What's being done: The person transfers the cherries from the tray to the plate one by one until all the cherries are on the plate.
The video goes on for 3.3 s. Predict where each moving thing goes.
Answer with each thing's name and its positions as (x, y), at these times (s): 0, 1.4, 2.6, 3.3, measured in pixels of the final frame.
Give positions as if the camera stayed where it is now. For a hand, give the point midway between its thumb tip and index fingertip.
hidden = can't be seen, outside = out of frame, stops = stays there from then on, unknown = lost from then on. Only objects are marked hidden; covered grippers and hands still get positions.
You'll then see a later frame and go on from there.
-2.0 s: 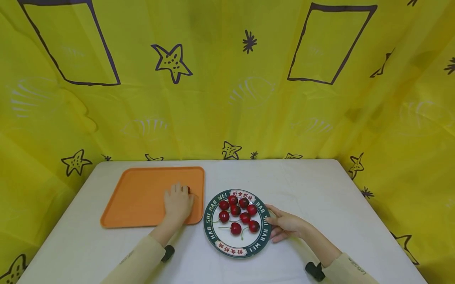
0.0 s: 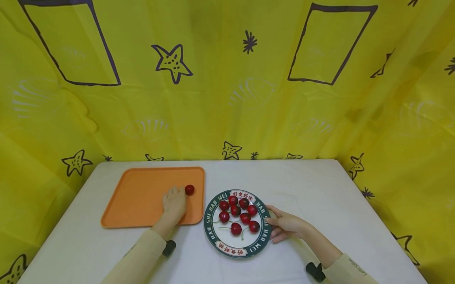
red cherry: (190, 189) (219, 203) (231, 238) (229, 237)
left hand: (188, 195) (215, 208) (229, 240) (228, 238)

